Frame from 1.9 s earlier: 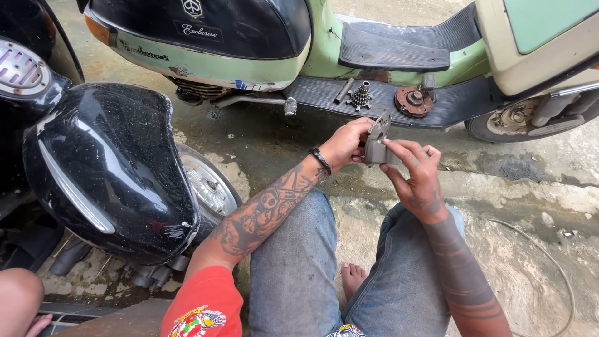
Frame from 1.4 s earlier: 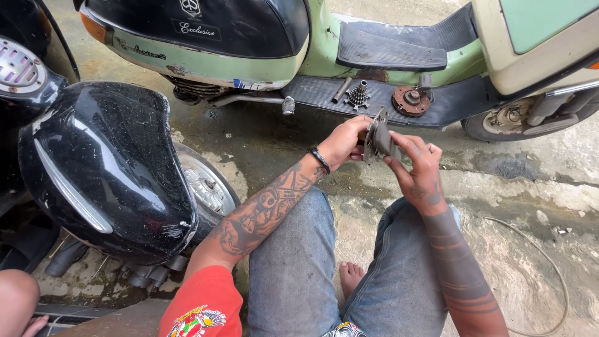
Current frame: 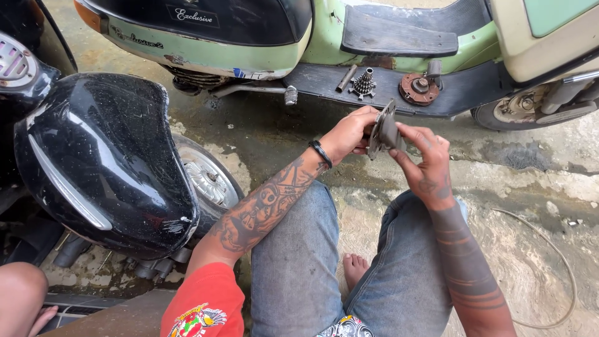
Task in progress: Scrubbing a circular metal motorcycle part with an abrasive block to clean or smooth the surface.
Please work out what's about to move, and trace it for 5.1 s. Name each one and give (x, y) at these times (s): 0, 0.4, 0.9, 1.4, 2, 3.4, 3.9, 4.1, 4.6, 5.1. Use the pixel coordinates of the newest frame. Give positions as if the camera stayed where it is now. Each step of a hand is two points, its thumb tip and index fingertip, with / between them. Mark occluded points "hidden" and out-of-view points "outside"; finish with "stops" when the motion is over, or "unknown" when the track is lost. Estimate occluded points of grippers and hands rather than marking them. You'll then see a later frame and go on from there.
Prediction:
long dark abrasive block: (390, 133) (394, 129) (382, 141) (390, 131) (382, 143) (385, 143) (390, 132) (385, 144) (389, 133) (386, 141)
right hand: (388, 151)/(396, 125) (391, 146)/(399, 123) (383, 157)/(389, 130) (387, 151)/(395, 123) (378, 159)/(387, 132) (382, 159)/(390, 135) (386, 153)/(394, 129) (382, 158)/(389, 132) (386, 153)/(395, 127) (382, 157)/(391, 132)

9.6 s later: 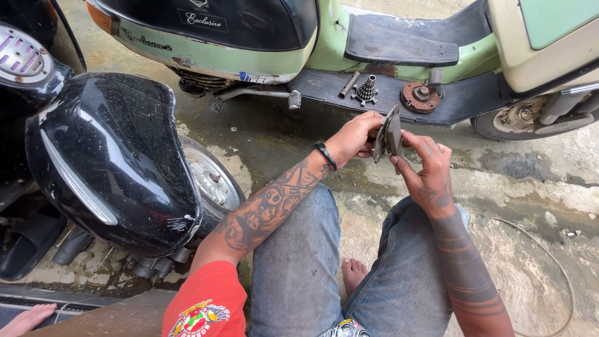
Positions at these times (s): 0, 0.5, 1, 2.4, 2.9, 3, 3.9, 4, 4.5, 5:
long dark abrasive block: (395, 135) (387, 147) (394, 135) (395, 138) (385, 148) (390, 141) (387, 145) (394, 138) stops
right hand: (388, 156)/(398, 131) (384, 163)/(392, 137) (387, 158)/(397, 131) (387, 157)/(398, 131) (381, 165)/(389, 139) (384, 161)/(392, 135) (382, 162)/(392, 137) (386, 157)/(397, 131) stops

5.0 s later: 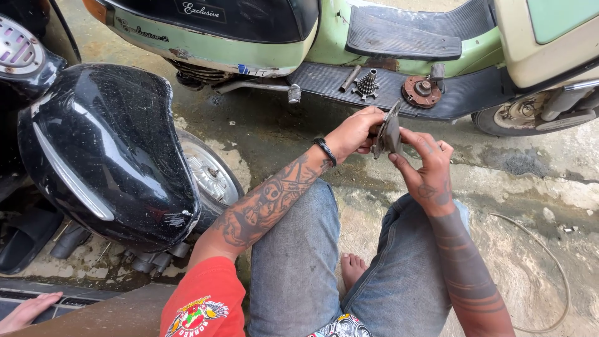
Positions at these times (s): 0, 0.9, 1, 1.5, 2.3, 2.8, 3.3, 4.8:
long dark abrasive block: (393, 135) (387, 143) (394, 136) (393, 139) (386, 146) (396, 133) (386, 147) (389, 135)

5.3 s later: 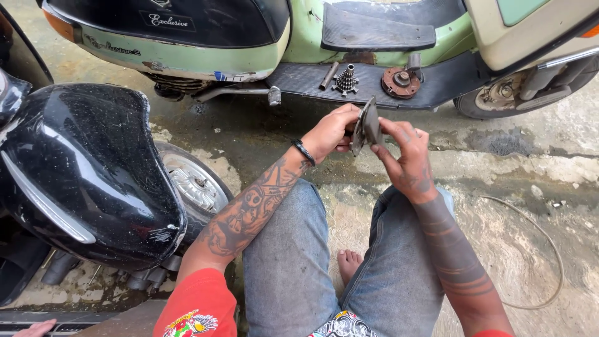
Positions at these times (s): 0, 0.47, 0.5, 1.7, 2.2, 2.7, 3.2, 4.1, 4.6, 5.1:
long dark abrasive block: (372, 125) (366, 139) (367, 137) (377, 126) (367, 136) (375, 130) (374, 132) (377, 129) (376, 129) (371, 135)

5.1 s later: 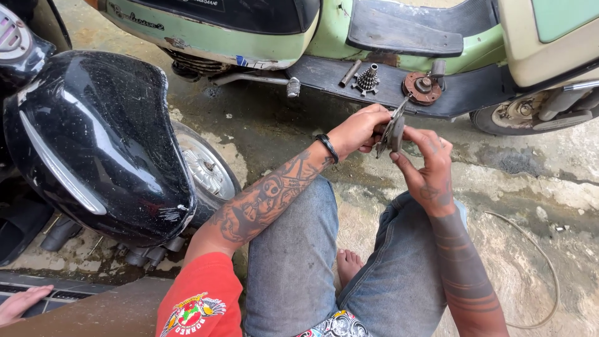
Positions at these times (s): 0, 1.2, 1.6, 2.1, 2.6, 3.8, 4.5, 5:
round perforated metal plate: (392, 124) (393, 123) (393, 121) (390, 127) (386, 106) (369, 160) (374, 224) (395, 198)
long dark abrasive block: (397, 135) (402, 129) (401, 128) (397, 136) (495, 149) hidden (445, 194) (436, 192)
left hand: (392, 115)/(390, 121) (392, 112)/(390, 119) (392, 110)/(391, 118) (391, 115)/(391, 120) (370, 91)/(384, 105) (357, 145)/(370, 164) (361, 216)/(379, 213) (384, 179)/(396, 193)
right hand: (387, 153)/(399, 124) (390, 145)/(401, 119) (390, 147)/(400, 120) (387, 153)/(397, 125) (473, 168)/(496, 139) outside (469, 219)/(452, 189) (441, 208)/(437, 181)

